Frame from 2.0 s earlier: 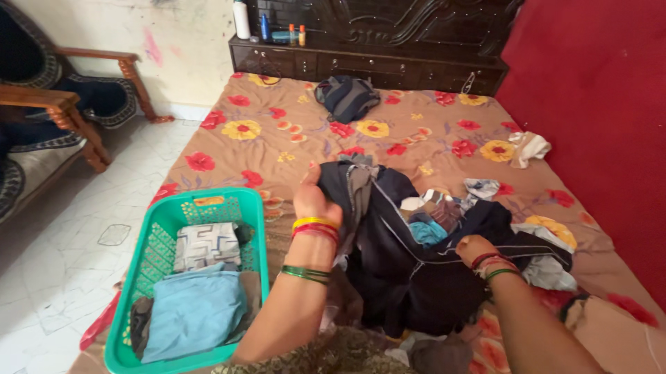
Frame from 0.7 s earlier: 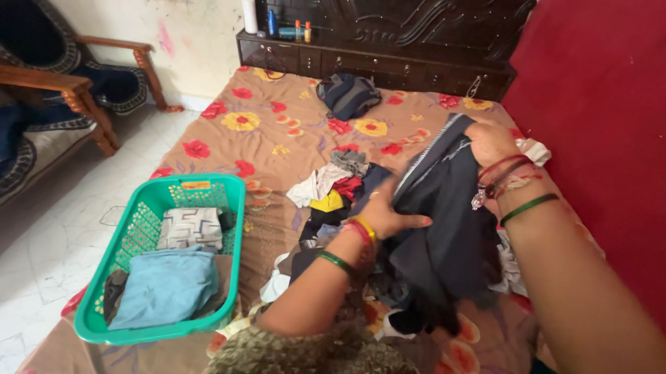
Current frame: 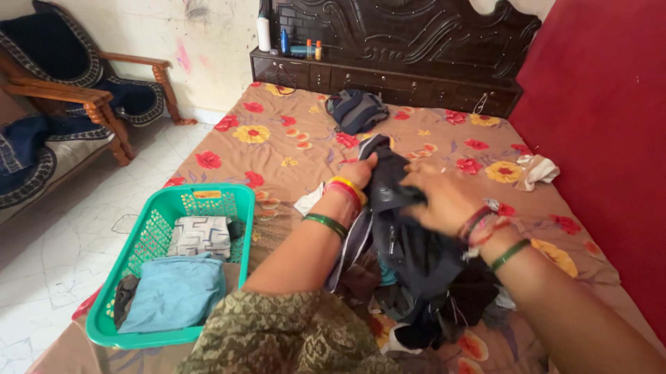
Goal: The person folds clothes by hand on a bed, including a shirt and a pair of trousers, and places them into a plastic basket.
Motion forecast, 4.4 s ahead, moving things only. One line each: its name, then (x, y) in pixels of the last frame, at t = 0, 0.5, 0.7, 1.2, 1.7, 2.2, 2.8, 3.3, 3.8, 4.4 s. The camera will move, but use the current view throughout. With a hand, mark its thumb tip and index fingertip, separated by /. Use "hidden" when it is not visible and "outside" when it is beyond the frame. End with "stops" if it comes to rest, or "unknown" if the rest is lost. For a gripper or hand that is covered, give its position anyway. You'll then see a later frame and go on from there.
dark grey trousers: (406, 234) (421, 230) (427, 212) (445, 191) (407, 180) (405, 198) (412, 195) (406, 197) (411, 184) (407, 180)
left hand: (373, 154)/(370, 167) (438, 169)/(424, 135) (403, 157)/(401, 151) (416, 169)/(414, 144) (416, 91)/(414, 85) (394, 119)/(403, 110) (407, 111)/(407, 103) (410, 113)/(411, 111) (419, 100)/(427, 95) (423, 113)/(409, 103)
right hand: (418, 206)/(407, 179) (466, 131)/(459, 127) (473, 104)/(466, 107) (500, 57)/(498, 59) (435, 131)/(436, 67) (430, 131)/(436, 108) (440, 120)/(445, 98) (433, 117)/(434, 97) (438, 102)/(442, 87) (443, 87)/(441, 70)

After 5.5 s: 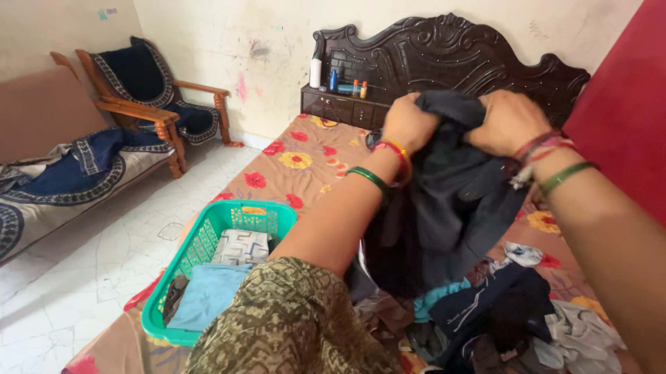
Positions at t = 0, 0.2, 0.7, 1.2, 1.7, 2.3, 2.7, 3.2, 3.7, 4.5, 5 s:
dark grey trousers: (442, 197) (423, 209) (441, 213) (424, 213) (376, 239) (274, 249) (227, 288) (167, 348) (198, 298) (215, 309) outside
left hand: (430, 116)/(429, 105) (406, 123)/(409, 114) (432, 156)/(418, 139) (428, 139)/(428, 135) (356, 164)/(348, 164) (280, 165)/(281, 156) (258, 172)/(278, 162) (207, 233)/(223, 212) (202, 180)/(242, 174) (252, 213)/(272, 189) (386, 316)/(388, 300)
right hand: (470, 135)/(468, 114) (441, 152)/(443, 132) (470, 139)/(467, 123) (448, 158)/(448, 137) (382, 169)/(389, 152) (287, 163)/(286, 136) (235, 218)/(256, 197) (186, 251)/(208, 235) (241, 186)/(261, 162) (298, 194)/(299, 173) (374, 355)/(400, 335)

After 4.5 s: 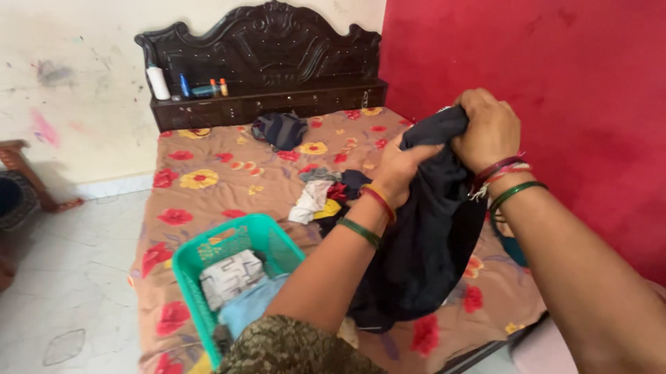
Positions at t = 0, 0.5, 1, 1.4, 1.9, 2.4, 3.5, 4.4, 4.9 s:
dark grey trousers: (427, 229) (505, 228) (519, 217) (498, 179) (497, 162) (513, 159) (474, 166) (467, 170) (438, 170)
left hand: (439, 151)/(440, 133) (492, 182)/(487, 176) (498, 174)/(491, 167) (492, 153)/(485, 151) (482, 146)/(475, 140) (503, 150)/(493, 146) (453, 151)/(444, 135) (440, 131)/(450, 133) (399, 148)/(393, 156)
right hand: (457, 129)/(459, 114) (511, 194)/(522, 175) (525, 183)/(533, 172) (501, 156)/(506, 141) (499, 153)/(509, 146) (505, 137)/(512, 128) (477, 146)/(469, 132) (474, 121)/(469, 113) (472, 105)/(470, 105)

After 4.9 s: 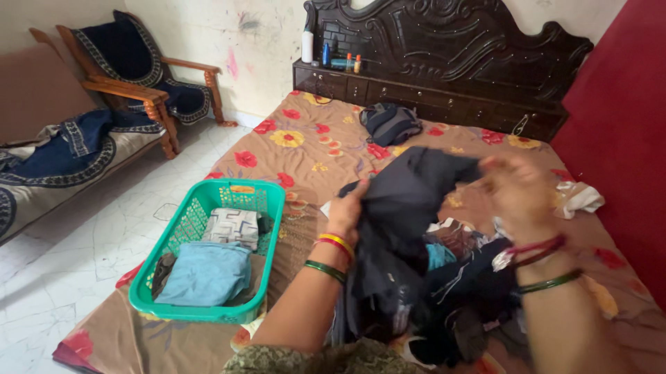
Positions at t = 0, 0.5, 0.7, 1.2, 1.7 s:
dark grey trousers: (393, 234) (373, 218) (378, 208) (370, 199) (426, 218)
left hand: (361, 181)/(362, 188) (301, 190)/(298, 198) (299, 172)/(305, 177) (391, 127)/(394, 124) (385, 132)/(388, 118)
right hand: (491, 162)/(489, 161) (639, 82)/(624, 96) outside/(658, 84) (503, 112)/(512, 96) (441, 120)/(443, 118)

